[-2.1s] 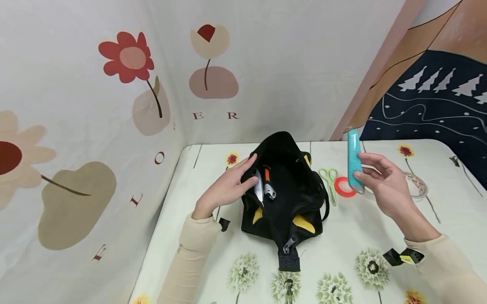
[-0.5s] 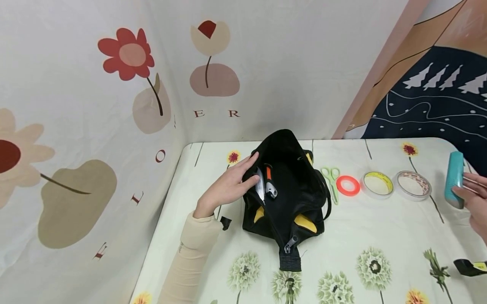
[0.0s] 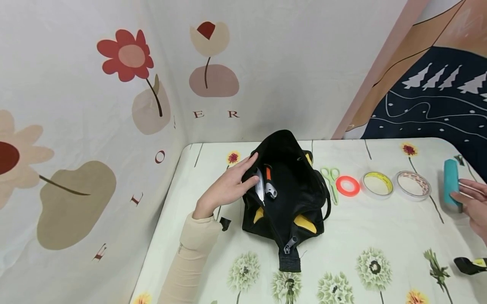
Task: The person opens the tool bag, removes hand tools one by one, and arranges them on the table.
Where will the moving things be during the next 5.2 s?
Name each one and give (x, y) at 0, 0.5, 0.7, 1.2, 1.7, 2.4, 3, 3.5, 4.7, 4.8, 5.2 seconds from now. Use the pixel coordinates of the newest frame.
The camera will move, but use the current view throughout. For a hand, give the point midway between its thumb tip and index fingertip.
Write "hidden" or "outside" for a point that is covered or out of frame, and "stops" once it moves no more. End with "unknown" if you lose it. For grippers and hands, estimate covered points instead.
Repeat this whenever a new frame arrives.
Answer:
teal utility knife: (451, 184) (442, 186) (436, 186) (434, 188) (438, 189) (436, 188) (438, 190) stops
right hand: (454, 185) (448, 185) (442, 183) (438, 184) (445, 188) (445, 186) (420, 158) (363, 152) (283, 164) (280, 164) (269, 171)

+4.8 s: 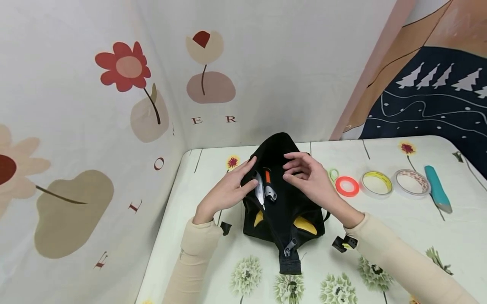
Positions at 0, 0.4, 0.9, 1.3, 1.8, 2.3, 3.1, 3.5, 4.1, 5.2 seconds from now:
right hand: (278, 167) (268, 174) (263, 181) (262, 186) (261, 189) (259, 188) (263, 187) (265, 185) (264, 188) (269, 186)

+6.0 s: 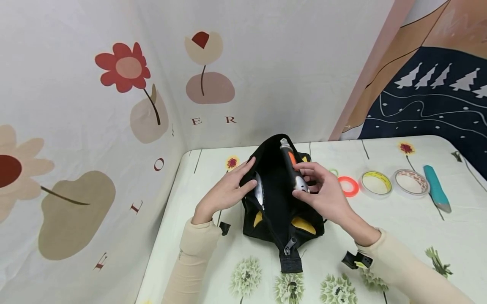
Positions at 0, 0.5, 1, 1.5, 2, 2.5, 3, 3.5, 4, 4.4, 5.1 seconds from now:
black and orange utility knife: (293, 165) (325, 157) (364, 153) (387, 153) (404, 157) (427, 162) (445, 170) (448, 179) (447, 184) stops
right hand: (289, 180) (321, 171) (361, 165) (387, 165) (404, 168) (433, 172) (450, 179) (457, 188) (458, 192) (458, 193) (464, 183)

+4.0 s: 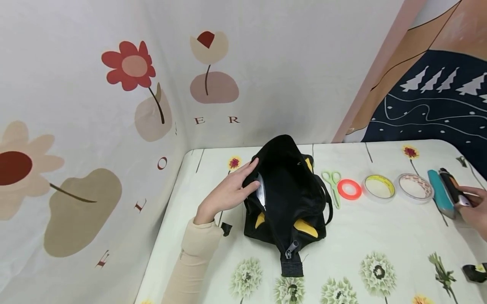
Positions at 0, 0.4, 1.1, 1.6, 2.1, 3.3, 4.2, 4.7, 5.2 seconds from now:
right hand: (463, 197) (463, 198) (469, 189) (433, 168) (384, 158) (305, 159) (263, 175) (260, 178) (256, 187)

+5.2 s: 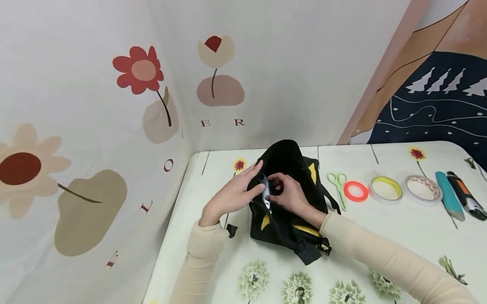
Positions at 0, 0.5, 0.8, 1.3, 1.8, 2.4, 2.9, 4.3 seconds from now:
silver utility knife: (266, 192) (267, 193) (269, 193) (271, 192) (273, 189) (277, 189) (281, 181) (322, 170)
right hand: (262, 188) (259, 194) (262, 193) (262, 193) (265, 191) (269, 191) (273, 184) (315, 168)

